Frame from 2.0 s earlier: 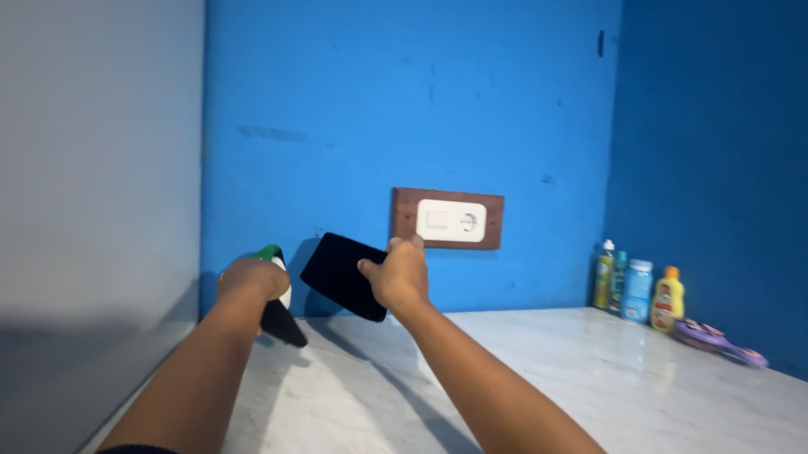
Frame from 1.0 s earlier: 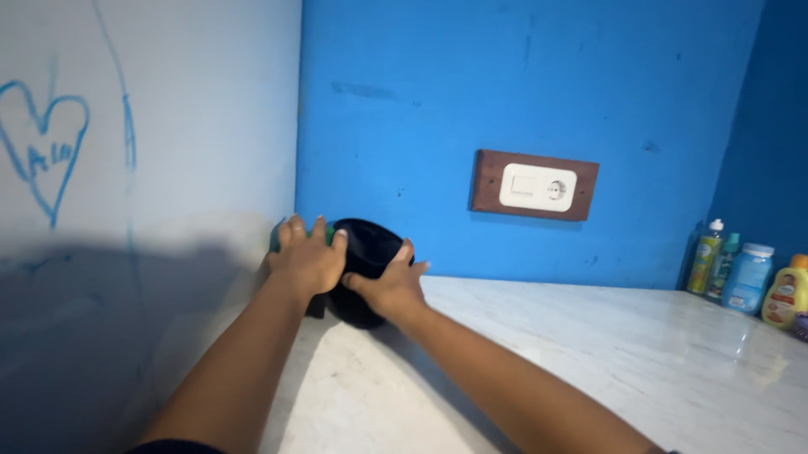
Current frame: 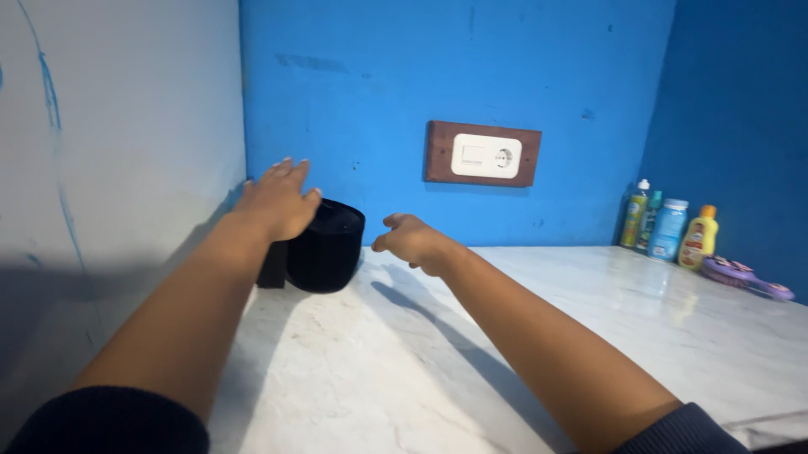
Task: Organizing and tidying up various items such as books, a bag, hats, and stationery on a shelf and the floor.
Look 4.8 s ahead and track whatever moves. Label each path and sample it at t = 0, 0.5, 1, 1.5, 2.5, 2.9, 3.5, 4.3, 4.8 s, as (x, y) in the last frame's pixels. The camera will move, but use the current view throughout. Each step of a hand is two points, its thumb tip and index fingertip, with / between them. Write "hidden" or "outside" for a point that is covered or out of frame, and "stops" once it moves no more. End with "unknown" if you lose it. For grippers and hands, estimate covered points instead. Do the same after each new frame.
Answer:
left hand: (317, 189)/(305, 160) (704, 235)/(707, 183) outside unknown
right hand: (374, 249)/(388, 222) (707, 264)/(707, 206) outside unknown

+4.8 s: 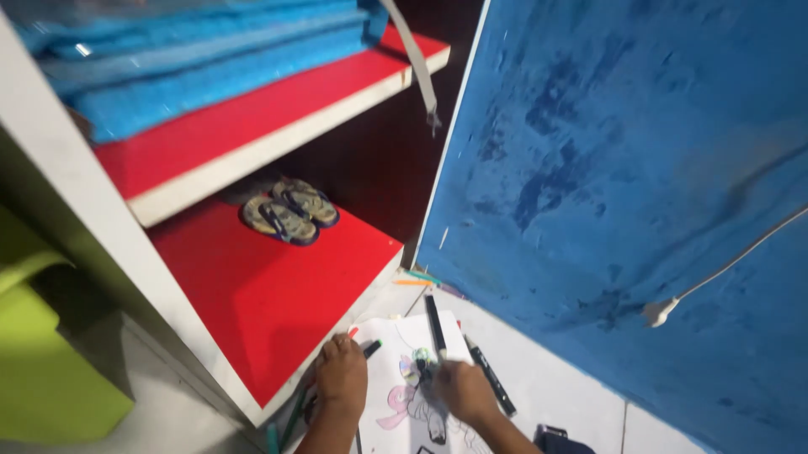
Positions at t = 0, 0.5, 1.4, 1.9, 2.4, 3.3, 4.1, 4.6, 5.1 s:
black marker with green end: (369, 351) (346, 333) (349, 289) (318, 274) (349, 268) (328, 146) (364, 273) (360, 350) (362, 349)
black marker with grey end: (436, 327) (436, 327) (436, 327) (436, 327) (436, 327) (436, 327) (436, 327) (423, 332) (394, 348)
long red pen: (352, 333) (352, 330) (353, 323) (319, 292) (317, 254) (312, 140) (383, 304) (377, 366) (385, 384)
pastel beaded trinket: (422, 368) (418, 367) (398, 294) (362, 232) outside hidden hidden hidden hidden
black plastic grid: (447, 446) outside hidden hidden hidden hidden hidden hidden hidden
left hand: (350, 354)/(342, 343) (357, 354)/(354, 357) (370, 315)/(378, 304) (324, 278)/(336, 276) (351, 271)/(353, 273) outside (402, 250)/(401, 267) (389, 349)/(393, 345) (399, 340)/(403, 339)
right hand: (438, 376)/(440, 379) (424, 376)/(436, 365) (430, 255)/(420, 273) (378, 173)/(372, 189) outside outside (442, 248)/(433, 251) (422, 353)/(439, 344) (419, 319)/(425, 316)

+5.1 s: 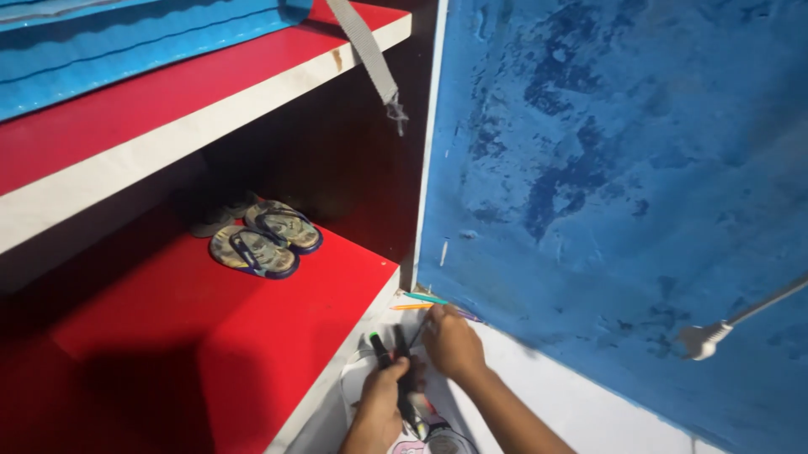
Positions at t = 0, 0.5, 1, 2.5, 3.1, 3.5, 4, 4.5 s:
black marker with green end: (385, 363) (384, 396) (393, 402) (396, 414) (440, 375) (442, 386) (447, 408) (440, 406)
black marker with grey end: (408, 366) (402, 396) (410, 395) (405, 390) (452, 355) (453, 390) (460, 409) (453, 410)
black marker with orange end: (518, 410) (518, 410) (518, 410) (518, 410) (518, 410) (518, 410) (538, 412) (532, 401)
long red pen: (402, 409) (415, 426) (407, 409) (409, 416) (493, 408) (586, 366) (605, 372) (605, 372)
orange pencil: (412, 306) (412, 306) (412, 306) (442, 424) (568, 426) (646, 379) (595, 393) (595, 393)
short purple pencil: (468, 315) (468, 315) (468, 315) (468, 315) (468, 315) (468, 315) (468, 315) (489, 314)
teal green pencil: (425, 298) (428, 314) (464, 353) (452, 434) outside hidden hidden hidden
left hand: (404, 360)/(410, 358) (394, 376)/(399, 364) (397, 379)/(411, 365) (404, 392)/(412, 372) (440, 348)/(445, 334) (454, 362)/(455, 361) (462, 389)/(464, 385) (457, 390)/(457, 386)
right hand: (421, 334)/(429, 328) (430, 328)/(434, 312) (452, 346)/(455, 353) (443, 453)/(444, 445) (519, 437)/(526, 438) (602, 388)/(622, 371) (502, 352)/(522, 356) (481, 317)/(507, 317)

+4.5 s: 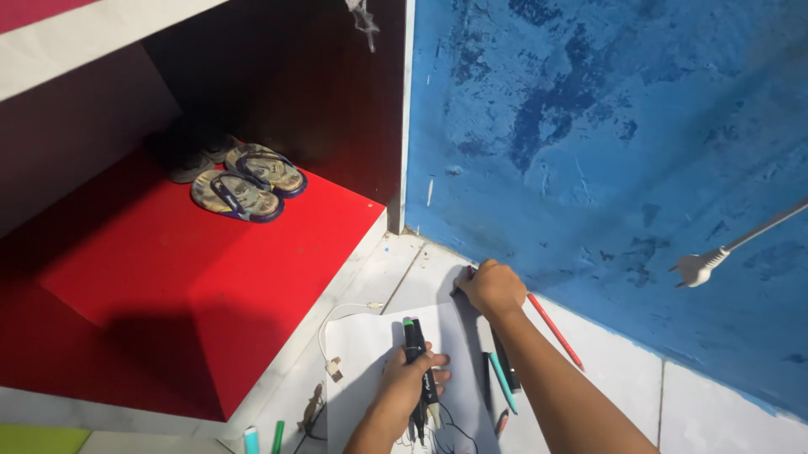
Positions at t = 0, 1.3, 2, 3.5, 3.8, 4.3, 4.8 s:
black marker with green end: (413, 368) (429, 389) (424, 398) (416, 409) (380, 393) (275, 401) (276, 409)
black marker with grey end: (425, 372) (442, 393) (435, 403) (427, 413) (395, 400) (287, 406) (291, 423)
black marker with orange end: (505, 362) (454, 387) (441, 403) (434, 416) (400, 408) (280, 417) (274, 442)
paper sheet with cartoon drawing: (404, 391) (404, 391) (404, 391) (404, 391) (404, 391) (404, 391) (428, 382)
short purple pencil: (465, 276) (543, 319) stops
slim turquoise pen: (502, 382) (502, 382) (513, 385) (445, 395) (407, 388) (297, 413) hidden
pink striped pencil: (501, 422) (501, 422) (501, 422) (501, 422) (499, 422) (534, 347) (529, 351)
left hand: (430, 353)/(431, 349) (454, 367)/(454, 368) (444, 373)/(451, 378) (439, 391)/(448, 379) (406, 371)/(406, 355) (313, 396)/(308, 401) (316, 397)/(311, 399)
right hand: (457, 280)/(483, 280) (497, 375)/(525, 367) (506, 389)/(518, 367) (491, 387)/(481, 376) (526, 403)/(517, 394) (466, 368)/(478, 350) (487, 372)/(481, 364)

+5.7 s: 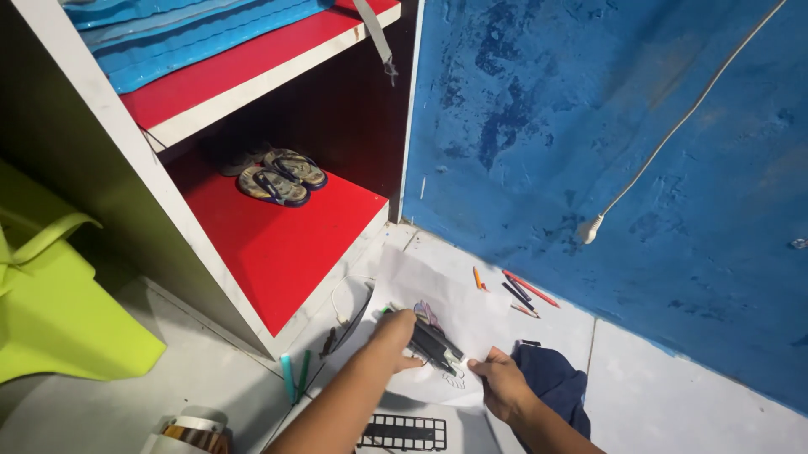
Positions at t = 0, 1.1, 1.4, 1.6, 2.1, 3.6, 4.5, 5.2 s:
black marker with green end: (417, 338) (313, 393) (299, 406) (286, 414) hidden hidden (404, 427) (404, 427)
black marker with grey end: (429, 339) (313, 353) (287, 368) (269, 379) hidden hidden (418, 420) (418, 420)
black marker with orange end: (437, 335) (367, 311) (344, 303) (344, 303) (344, 303) (408, 290) (435, 420) (435, 420)
paper sheet with cartoon drawing: (423, 328) (333, 360) (314, 371) (305, 380) (330, 397) (405, 420) stops
thick turquoise marker: (288, 378) (288, 378) (288, 378) (288, 378) (288, 378) (288, 378) (283, 380) (348, 380)
left hand: (413, 315)/(414, 319) (309, 368)/(343, 378) (287, 373)/(319, 381) (278, 372)/(310, 379) (308, 387)/(319, 376) (408, 386)/(391, 339) (269, 376)/(269, 372) (349, 388)/(347, 388)
right hand: (469, 361)/(462, 346) (385, 293)/(372, 300) (385, 288)/(361, 306) (373, 425)/(344, 378) (321, 383)/(336, 370) (432, 308)/(423, 306) (349, 370)/(348, 366) (356, 388)/(353, 385)

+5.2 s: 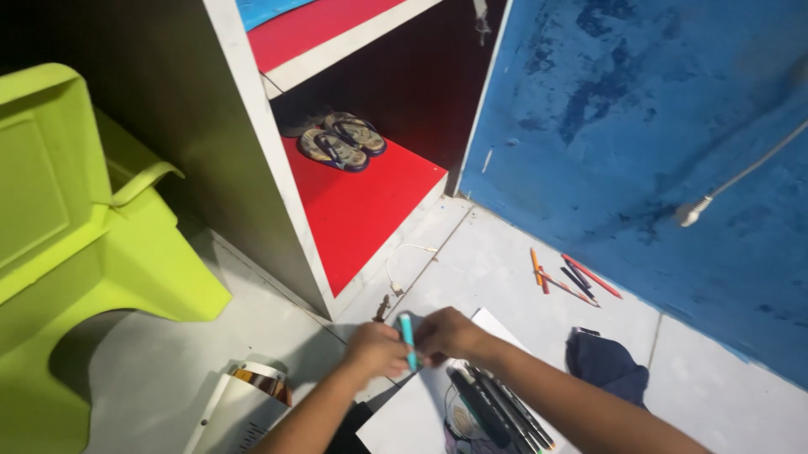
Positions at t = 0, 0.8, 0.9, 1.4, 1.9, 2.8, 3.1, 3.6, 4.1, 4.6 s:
thick turquoise marker: (408, 342) hidden hidden hidden (455, 418) (455, 418) (455, 418) (455, 418) hidden hidden
short white USB cable: (394, 259) (394, 259) (398, 250) (390, 255) (437, 396) (444, 412) (429, 411) (457, 302) (355, 206) (305, 218)
left hand: (408, 349)/(405, 349) (374, 314)/(373, 310) (369, 315)/(366, 311) (375, 309)/(368, 308) (381, 303)/(374, 304) (381, 373)/(366, 365) (379, 372)/(362, 363) (423, 275)/(445, 292) (349, 221)/(314, 205) (452, 234)/(443, 227)
right hand: (418, 351)/(415, 347) (424, 300)/(416, 289) (411, 289)/(412, 278) (423, 295)/(429, 287) (497, 428)/(504, 436) outside/(480, 442) (483, 450)/(485, 441) (491, 313)/(492, 319) (381, 227)/(380, 233) (522, 246)/(524, 245)

